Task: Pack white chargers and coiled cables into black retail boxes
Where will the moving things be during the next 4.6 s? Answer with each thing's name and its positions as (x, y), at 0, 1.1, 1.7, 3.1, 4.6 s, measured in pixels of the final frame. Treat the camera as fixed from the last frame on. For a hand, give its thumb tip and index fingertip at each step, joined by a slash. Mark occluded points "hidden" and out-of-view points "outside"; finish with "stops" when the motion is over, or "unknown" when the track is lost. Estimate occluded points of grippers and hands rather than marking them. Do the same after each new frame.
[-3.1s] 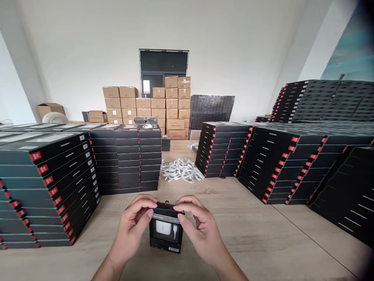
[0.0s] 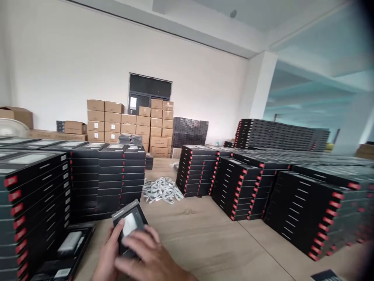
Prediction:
black retail box with window: (131, 228) (132, 254) (130, 251) (106, 256) (106, 256)
coiled white cable: hidden hidden hidden (171, 200) (149, 235)
left hand: (125, 220)/(129, 218) (140, 261)/(156, 230) (136, 256)/(148, 220) outside/(171, 263) (151, 236)/(154, 234)
right hand: (123, 280)/(117, 264) (153, 256)/(146, 232) (162, 239)/(157, 226) (169, 205)/(166, 200) (162, 217)/(160, 226)

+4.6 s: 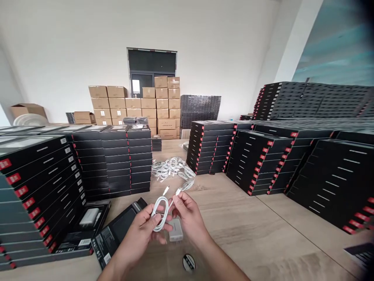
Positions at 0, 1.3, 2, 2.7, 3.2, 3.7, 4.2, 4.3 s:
coiled white cable: (161, 212) (159, 219) (159, 218) (160, 216) (156, 211) (155, 214) (156, 218) (155, 220)
left hand: (163, 213)/(167, 210) (156, 209)/(154, 228) (155, 207)/(159, 229) (165, 224)/(166, 231) (161, 215)/(159, 217) (158, 218)/(157, 221) (157, 213)/(160, 220) (158, 216)/(161, 222)
right hand: (174, 195)/(172, 203) (172, 208)/(169, 207) (165, 214)/(164, 216) (164, 216)/(163, 217) (158, 211)/(156, 213) (158, 212)/(155, 212) (167, 218)/(165, 230) (166, 219)/(165, 230)

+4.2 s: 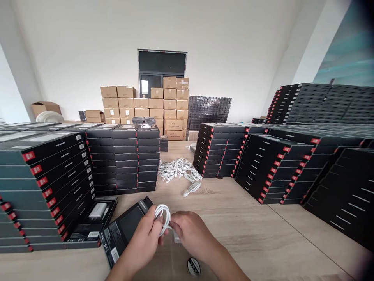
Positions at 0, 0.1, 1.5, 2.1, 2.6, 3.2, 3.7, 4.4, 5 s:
clear plastic tray with white charger: (185, 251) (185, 251) (185, 251) (185, 251) (175, 206) (163, 200) (163, 202) (162, 201) (154, 208)
coiled white cable: (162, 219) (162, 220) (178, 219) (200, 214) (188, 209) (173, 211) (170, 216) (168, 213) (160, 221)
left hand: (164, 214)/(166, 221) (165, 216)/(168, 223) (170, 218)/(174, 226) (182, 245)/(178, 249) (173, 213)/(161, 199) (164, 206)/(158, 196) (165, 208)/(159, 200) (166, 210)/(160, 200) (152, 205)/(146, 185)
right hand: (173, 220)/(171, 231) (172, 220)/(171, 231) (181, 196)/(176, 200) (199, 190)/(196, 190) (196, 192)/(188, 186) (180, 199)/(174, 189) (174, 204)/(173, 195) (170, 209)/(165, 195) (172, 205)/(170, 206)

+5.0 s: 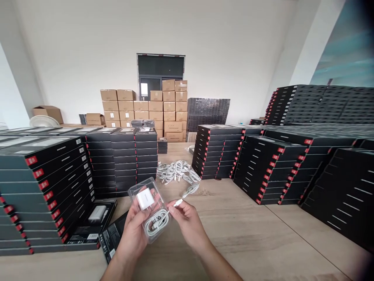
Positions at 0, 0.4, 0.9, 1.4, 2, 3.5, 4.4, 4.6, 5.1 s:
black retail box with window: (116, 238) (116, 238) (116, 238) (116, 238) (116, 238) (116, 238) (116, 238) (116, 238) (142, 250)
clear plastic tray with white charger: (150, 208) (150, 211) (155, 211) (156, 214) (157, 221) (145, 221) (170, 234) (175, 227) (170, 215)
coiled white cable: (157, 222) (159, 224) (163, 225) (163, 229) (160, 240) (152, 237) (163, 251) (167, 242) (162, 229)
left hand: (150, 206)/(144, 187) (153, 206)/(146, 188) (160, 209)/(152, 189) (162, 213)/(156, 191) (164, 217)/(160, 198) (151, 223)/(145, 195) (157, 220)/(154, 196) (146, 216)/(141, 194) (149, 233)/(155, 204)
right hand: (169, 206)/(167, 207) (170, 204)/(171, 205) (169, 204)/(170, 205) (169, 205)/(166, 196) (169, 214)/(162, 205) (162, 216)/(155, 199) (175, 203)/(171, 195) (180, 199)/(178, 195) (182, 200)/(178, 191)

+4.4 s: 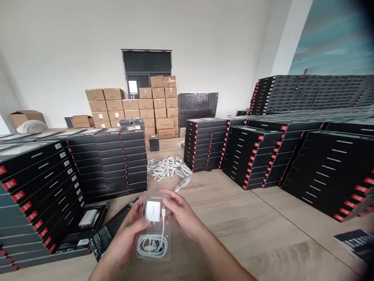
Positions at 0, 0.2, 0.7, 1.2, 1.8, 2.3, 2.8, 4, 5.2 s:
black retail box with window: (111, 233) (111, 233) (129, 247) (110, 246) (110, 246) (110, 246) hidden (141, 224) (154, 218)
clear plastic tray with white charger: (154, 228) (159, 220) (157, 210) (151, 226) (151, 229) (153, 230) (166, 198) (162, 208) (153, 219)
coiled white cable: (153, 245) (158, 235) (152, 224) (154, 242) (155, 248) (152, 250) (161, 208) (151, 219) (162, 218)
left hand: (146, 216)/(143, 193) (136, 213)/(130, 193) (138, 230)/(144, 201) (151, 216)/(147, 197) (152, 224)/(152, 200) (146, 210)/(146, 195) unknown
right hand: (163, 198)/(160, 191) (169, 193)/(168, 189) (170, 194)/(168, 185) (162, 197)/(158, 185) (159, 204)/(155, 187) (164, 199)/(159, 191) (180, 186)/(181, 181) (164, 213)/(161, 199) (163, 202)/(160, 201)

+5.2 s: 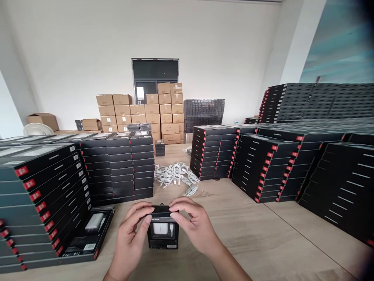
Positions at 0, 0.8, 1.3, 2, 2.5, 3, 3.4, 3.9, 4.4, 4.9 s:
black retail box with window: (163, 228) (129, 217) (94, 229) (91, 223) stops
black retail box with window: hidden hidden hidden (278, 140) (265, 139) (156, 216) (159, 212) (152, 226) (154, 228) (156, 222)
left hand: (149, 217)/(155, 211) (138, 226)/(137, 193) (87, 260)/(111, 234) (164, 231)/(168, 216) (173, 232)/(176, 221) unknown
right hand: (172, 212)/(169, 211) (169, 208)/(167, 202) (170, 218)/(163, 216) (178, 219)/(169, 215) (259, 147)/(261, 134) (165, 240)/(153, 219) (163, 230)/(160, 212) (173, 232)/(167, 207) (184, 223)/(178, 206) (170, 222)/(177, 218)

